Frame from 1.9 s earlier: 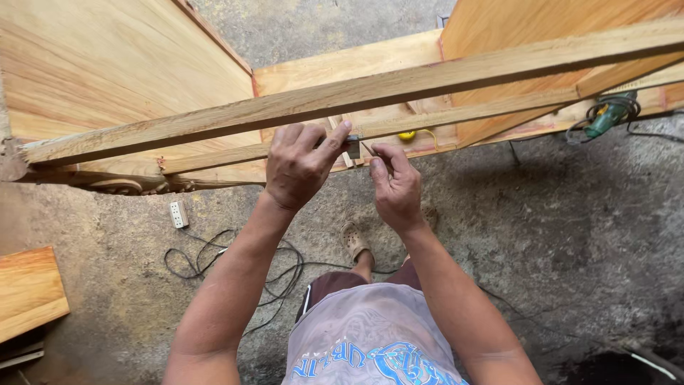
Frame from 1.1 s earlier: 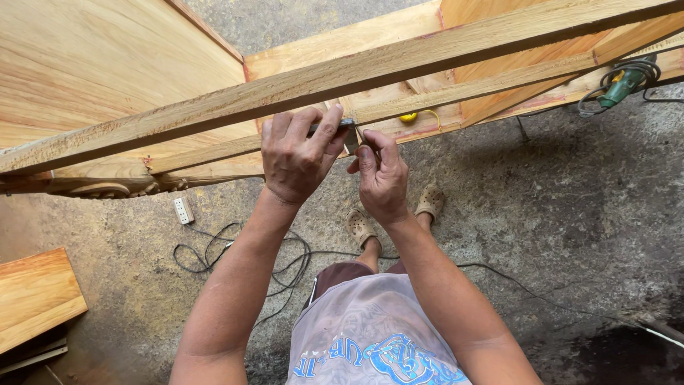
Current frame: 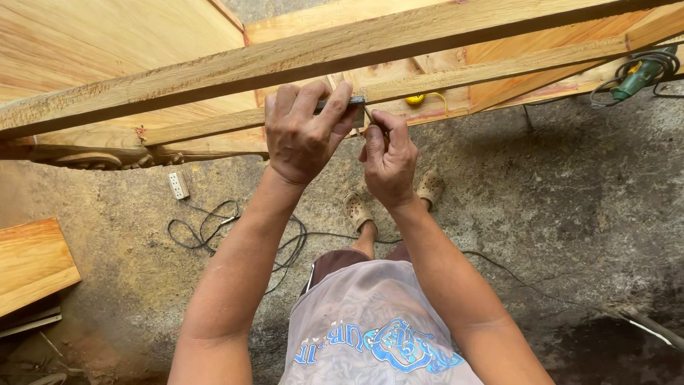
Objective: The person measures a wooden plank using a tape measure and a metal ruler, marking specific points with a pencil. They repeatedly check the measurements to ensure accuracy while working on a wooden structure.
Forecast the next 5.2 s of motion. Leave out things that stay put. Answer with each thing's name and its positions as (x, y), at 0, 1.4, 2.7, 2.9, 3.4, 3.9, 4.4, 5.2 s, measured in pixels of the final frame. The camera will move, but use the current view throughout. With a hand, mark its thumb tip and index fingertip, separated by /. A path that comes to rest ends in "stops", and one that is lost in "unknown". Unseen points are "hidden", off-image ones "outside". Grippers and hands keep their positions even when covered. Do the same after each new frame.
metal try square: (356, 109) (289, 113) (378, 175) (410, 126) (400, 76) (367, 92) stops
yellow tape measure: (415, 99) (415, 99) (387, 81) (423, 136) (494, 235) (472, 228) (603, 216) (658, 87)
left hand: (357, 111)/(347, 83) (306, 118)/(300, 110) (317, 226)/(320, 221) (338, 176)/(339, 172) (360, 108)/(340, 108) (466, 226)/(461, 222) (268, 212)/(269, 206) (115, 167)/(81, 174)
right hand: (372, 129)/(374, 117) (445, 242)/(439, 235) (374, 96)/(391, 72) (407, 150)/(421, 121) (472, 220)/(472, 212) (463, 226)/(468, 215) (580, 168)/(579, 152) (632, 89)/(665, 75)

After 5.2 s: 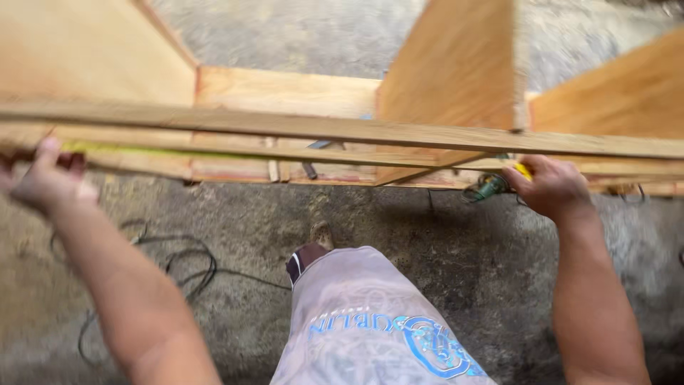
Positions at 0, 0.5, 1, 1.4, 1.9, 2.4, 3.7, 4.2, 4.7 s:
yellow tape measure: (522, 172) (506, 174) (506, 172) (500, 174) (496, 173) (497, 172) (464, 194) (592, 139) (602, 135)
left hand: (57, 144)/(8, 143) (13, 127)/(22, 136) (32, 127)/(6, 128) (28, 123)/outside (21, 118)/(15, 123) (24, 117)/(21, 124) (184, 141)/(155, 136) (164, 135)/(129, 134) (145, 124)/(104, 121)
right hand: (509, 177)/(526, 172) (482, 176)/(500, 173) (479, 172)/(502, 173) (478, 173)/(500, 174) (476, 171)/(495, 179) (476, 172)/(497, 182) (505, 189)/(520, 180) (534, 167)/(550, 153) (558, 141)/(585, 139)

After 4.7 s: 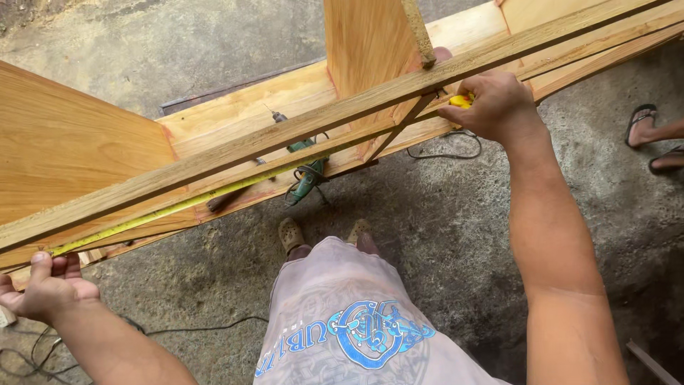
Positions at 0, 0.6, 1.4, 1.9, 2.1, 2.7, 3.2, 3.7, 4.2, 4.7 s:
yellow tape measure: (462, 102) (450, 106) (451, 103) (438, 94) (418, 92) (372, 91) (341, 100) (313, 221) (311, 228) (192, 221)
left hand: (43, 257)/(1, 273) (34, 258)/(16, 265) (50, 248)/(20, 255) (50, 249)/(38, 256) (50, 248)/(39, 258) (55, 251)/(53, 256) (69, 258)/(63, 261) (226, 218)/(238, 215) (307, 206)/(313, 210) (222, 209)/(224, 209)
right hand: (441, 110)/(466, 97) (434, 115)/(458, 102) (434, 114)/(456, 98) (427, 99)/(450, 86) (418, 96)/(439, 80) (420, 80)/(431, 66) (405, 83)/(418, 70) (318, 201)/(328, 206) (327, 206)/(325, 188) (451, 115)/(454, 113)

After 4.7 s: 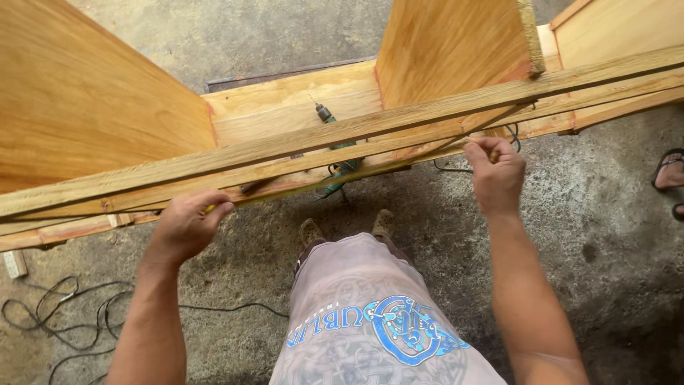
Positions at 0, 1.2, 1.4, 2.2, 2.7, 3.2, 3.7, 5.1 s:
yellow tape measure: (208, 211) (229, 192) (229, 193) (210, 209) (174, 197) (171, 199) (129, 191) (132, 187)
left hand: (237, 203)/(239, 202) (237, 179)/(231, 165) (239, 179)/(234, 165) (217, 193)/(208, 183) (165, 187)/(164, 191) (139, 193)/(138, 189) (129, 187)/(122, 194) (129, 188)/(128, 191)
right hand: (469, 144)/(472, 143) (431, 146)/(436, 136) (444, 151)/(451, 132) (451, 147)/(449, 121) (449, 133)/(440, 106) (420, 128)/(410, 103) (265, 162)/(272, 171) (231, 173)/(227, 165)

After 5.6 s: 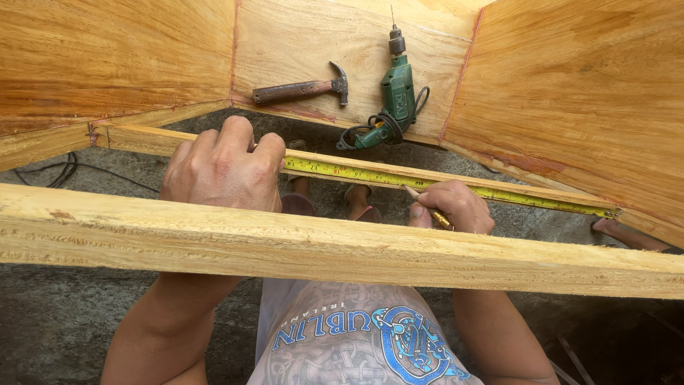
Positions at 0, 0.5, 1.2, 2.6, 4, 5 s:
yellow tape measure: (278, 161) (279, 162) (280, 160) (190, 186) (421, 264) (529, 255)
left hand: (275, 160)/(265, 162) (271, 160)/(264, 161) (273, 161)/(264, 159) (240, 212)/(222, 217) (376, 233)/(383, 233) (189, 165)/(209, 182)
right hand: (415, 197)/(428, 197) (418, 193)/(429, 195) (419, 196)/(431, 197) (487, 269)/(474, 270) (419, 284)/(414, 262) (519, 225)/(542, 191)

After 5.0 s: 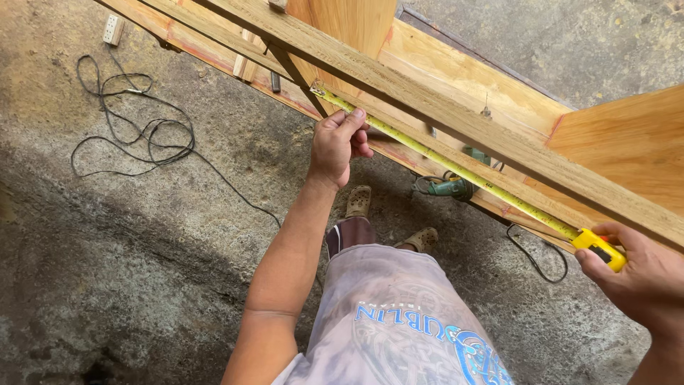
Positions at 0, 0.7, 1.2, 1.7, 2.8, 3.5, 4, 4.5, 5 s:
yellow tape measure: (598, 250) (562, 237) (570, 210) (574, 206) (581, 201) (583, 214) (564, 214) (576, 202) (568, 207)
left hand: (356, 110)/(360, 128) (333, 114)/(340, 122) (326, 107)/(323, 92) (329, 107)/(324, 118) (342, 98)/(342, 116) (349, 110)/(349, 110) (346, 109)/(353, 116) (338, 115)/(349, 119) (329, 115)/(339, 121)
right hand: (576, 255)/(598, 235) (537, 237)/(564, 218) (539, 228)/(547, 204) (550, 215)/(544, 191) (560, 222)/(554, 193) (540, 230)/(549, 208) (534, 241)/(551, 233) (540, 219)/(548, 197) (540, 224)/(544, 202)

